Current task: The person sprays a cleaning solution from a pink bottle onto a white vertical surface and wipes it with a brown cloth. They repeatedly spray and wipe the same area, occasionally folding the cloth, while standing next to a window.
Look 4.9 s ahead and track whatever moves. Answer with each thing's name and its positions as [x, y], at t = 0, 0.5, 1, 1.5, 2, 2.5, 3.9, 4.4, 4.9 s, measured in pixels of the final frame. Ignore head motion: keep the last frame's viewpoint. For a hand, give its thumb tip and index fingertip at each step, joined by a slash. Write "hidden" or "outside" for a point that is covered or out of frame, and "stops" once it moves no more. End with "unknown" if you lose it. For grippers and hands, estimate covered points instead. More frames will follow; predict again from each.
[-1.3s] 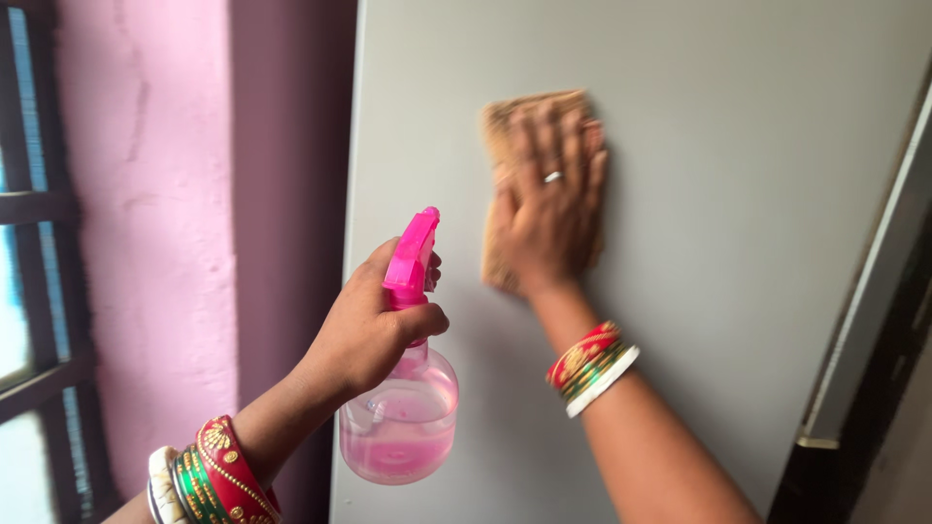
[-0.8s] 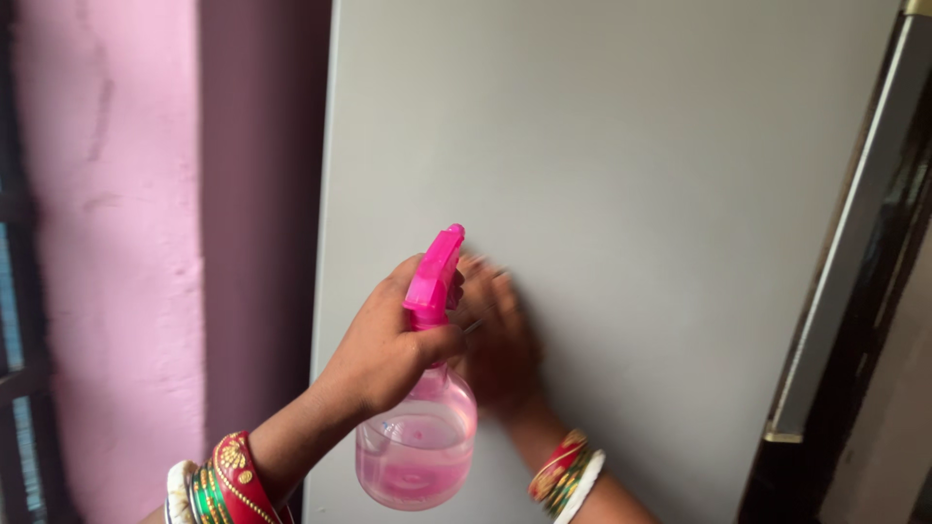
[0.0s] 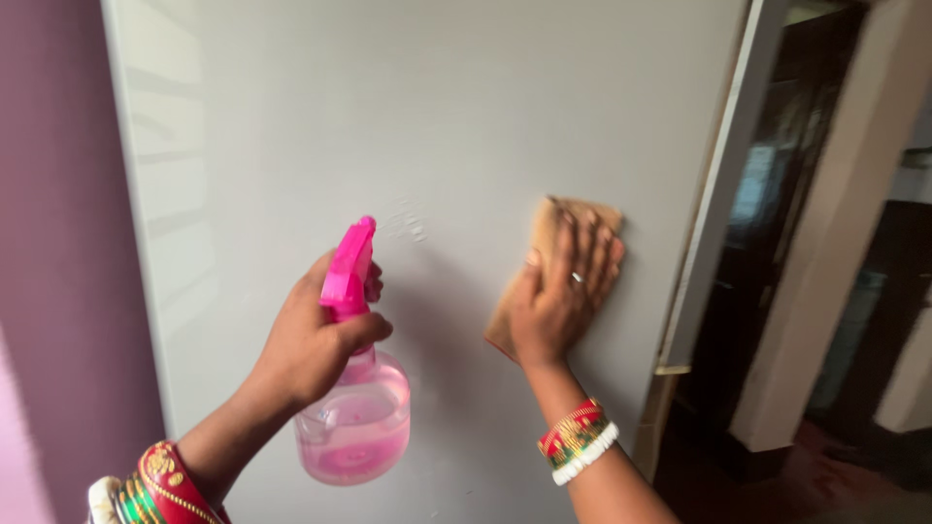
pink spray bottle: [351, 364] [322, 380] [374, 438] [333, 521] [323, 501] [412, 374] [349, 357] [188, 333] [267, 346]
brown cloth: [556, 274] [396, 377] [549, 340] [512, 394] [371, 399] [573, 231] [534, 255] [319, 194] [398, 243]
left hand: [378, 327]/[372, 281] [354, 336]/[350, 279] [400, 403]/[399, 353] [356, 494]/[346, 430] [352, 469]/[311, 405] [432, 341]/[411, 286] [382, 312]/[368, 271] [221, 285]/[216, 229] [300, 301]/[299, 247]
right hand: [534, 253]/[569, 215] [317, 371]/[309, 328] [521, 340]/[540, 289] [482, 391]/[507, 349] [334, 426]/[329, 387] [547, 216]/[580, 172] [510, 234]/[551, 195] [279, 196]/[278, 130] [368, 249]/[368, 193]

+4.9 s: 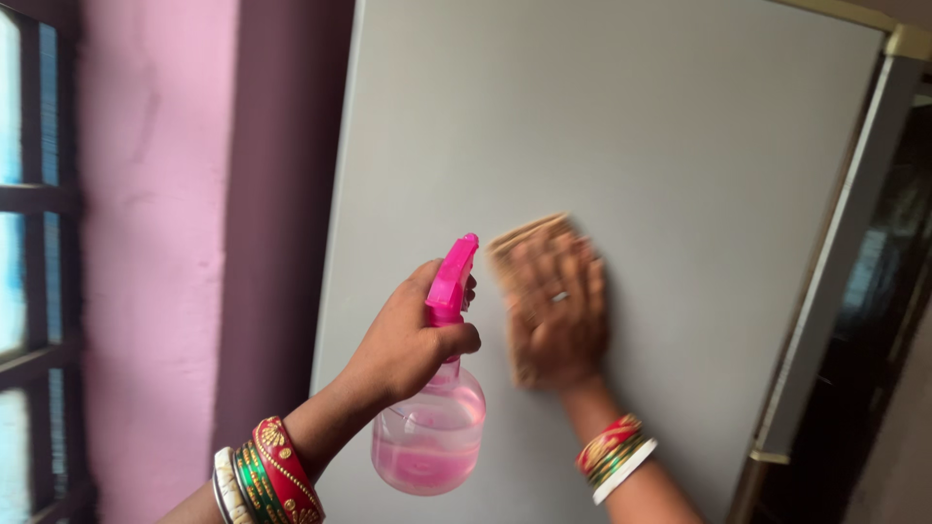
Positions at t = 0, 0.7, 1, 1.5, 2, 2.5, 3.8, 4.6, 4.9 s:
pink spray bottle: [434, 376] [467, 411] [450, 390] [481, 353] [423, 336] [461, 331] [511, 342] [396, 333] [394, 314]
brown cloth: [543, 295] [603, 385] [505, 317] [721, 308] [515, 315] [637, 205] [687, 324] [516, 196] [469, 316]
left hand: [470, 340]/[468, 290] [497, 377]/[495, 324] [483, 346]/[481, 286] [516, 315]/[510, 274] [457, 301]/[459, 264] [501, 291]/[495, 244] [551, 302]/[548, 258] [434, 294]/[435, 249] [425, 275]/[426, 240]
right hand: [513, 297]/[522, 247] [568, 364]/[612, 328] [470, 320]/[479, 273] [694, 283]/[737, 245] [478, 307]/[490, 258] [601, 187]/[642, 137] [664, 300]/[716, 271] [470, 187]/[497, 125] [405, 316]/[413, 266]

